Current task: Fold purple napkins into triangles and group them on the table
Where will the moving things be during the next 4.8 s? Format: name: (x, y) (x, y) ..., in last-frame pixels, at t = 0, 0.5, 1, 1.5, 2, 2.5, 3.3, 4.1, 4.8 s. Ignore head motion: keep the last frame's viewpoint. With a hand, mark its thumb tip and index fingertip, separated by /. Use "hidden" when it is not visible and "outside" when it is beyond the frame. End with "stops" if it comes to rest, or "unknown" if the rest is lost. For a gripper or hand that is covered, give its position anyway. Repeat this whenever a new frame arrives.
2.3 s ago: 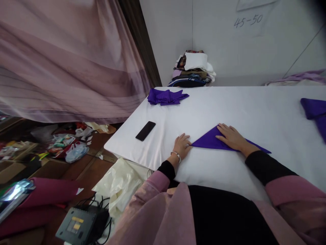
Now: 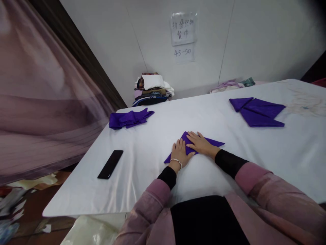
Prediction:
purple cloth napkin: (188, 144) (192, 144) (189, 147) (193, 150) (194, 150) (189, 145) (184, 144) stops
left hand: (194, 152)/(185, 141) (195, 152)/(185, 141) (196, 155)/(184, 144) (195, 147)/(190, 137) (194, 148)/(188, 138) (188, 142)/(180, 137) (175, 142)/(174, 138) (174, 142)/(174, 138) (177, 155)/(174, 159)
right hand: (187, 146)/(185, 136) (213, 135)/(212, 127) (195, 153)/(191, 142) (196, 155)/(191, 143) (216, 151)/(212, 139) (205, 153)/(201, 140) (189, 144)/(185, 136) (187, 168)/(182, 151) (187, 167)/(180, 157)

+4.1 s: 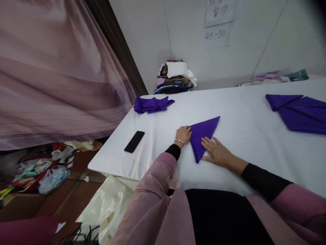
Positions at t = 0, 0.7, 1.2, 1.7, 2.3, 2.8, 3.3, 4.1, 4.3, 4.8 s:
left hand: (191, 132)/(192, 128) (194, 145)/(190, 148) (193, 147)/(192, 148) (203, 135)/(198, 128) (204, 137)/(198, 128) unknown
right hand: (203, 159)/(199, 142) (202, 157)/(196, 147) (201, 158)/(196, 148) (200, 159)/(194, 147) (200, 171)/(190, 156) (211, 125)/(211, 120) (205, 158)/(194, 152) (211, 127)/(209, 126) (211, 124)/(210, 122) (212, 124)/(213, 119)

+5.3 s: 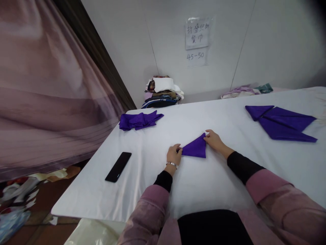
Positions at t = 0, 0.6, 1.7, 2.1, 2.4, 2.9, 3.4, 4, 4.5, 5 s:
left hand: (180, 150)/(181, 145) (181, 149)/(185, 142) (203, 154)/(201, 144) (201, 153)/(199, 144) (180, 154)/(178, 150) (179, 155)/(180, 155) (182, 154)/(181, 158) (181, 154)/(181, 157) (175, 154)/(175, 158) (205, 157)/(197, 144)
right hand: (205, 138)/(204, 131) (206, 138)/(205, 132) (204, 131)/(203, 128) (195, 144)/(194, 137) (196, 142)/(194, 135) (197, 141)/(195, 134) (197, 142)/(195, 135) stops

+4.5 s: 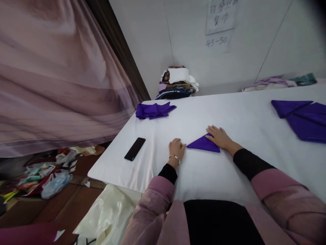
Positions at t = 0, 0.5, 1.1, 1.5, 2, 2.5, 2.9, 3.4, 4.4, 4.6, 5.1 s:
left hand: (185, 144)/(185, 147) (214, 150)/(208, 137) (216, 151)/(207, 138) (215, 151)/(207, 137) (214, 151)/(206, 137) (210, 148)/(203, 136) (209, 149)/(203, 136) (210, 149)/(203, 136) (201, 155)/(194, 143) (200, 159)/(192, 146) (189, 152)/(186, 146)
right hand: (206, 136)/(206, 130) (207, 135)/(205, 130) (212, 128)/(212, 123) (206, 132)/(205, 125) (202, 131)/(201, 125) (199, 126)/(199, 120) (200, 127)/(201, 121) (203, 119)/(205, 115) (199, 133)/(199, 127) (200, 134)/(200, 128) (202, 134)/(200, 129)

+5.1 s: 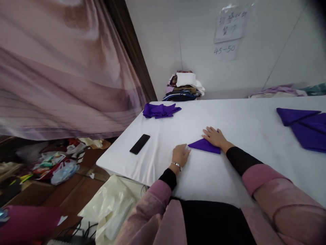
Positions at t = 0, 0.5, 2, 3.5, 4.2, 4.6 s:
left hand: (189, 151)/(187, 145) (189, 148)/(191, 146) (190, 146)/(191, 148) (213, 153)/(204, 139) stops
right hand: (203, 136)/(203, 131) (203, 136)/(203, 131) (203, 136)/(203, 131) (209, 129)/(210, 124) (224, 130)/(220, 123) (219, 139)/(212, 136)

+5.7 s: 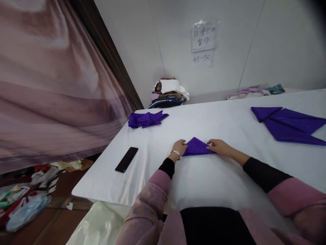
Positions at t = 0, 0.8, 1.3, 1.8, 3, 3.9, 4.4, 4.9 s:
left hand: (187, 145)/(187, 141) (201, 155)/(201, 144) (205, 152)/(200, 142) (206, 152)/(200, 142) (205, 153)/(200, 142) (180, 157)/(179, 153) (179, 155)/(181, 152) (180, 153)/(181, 153)
right hand: (207, 147)/(206, 145) (191, 165)/(190, 148) (211, 156)/(208, 146) (217, 152)/(212, 150) (202, 159)/(201, 144) stops

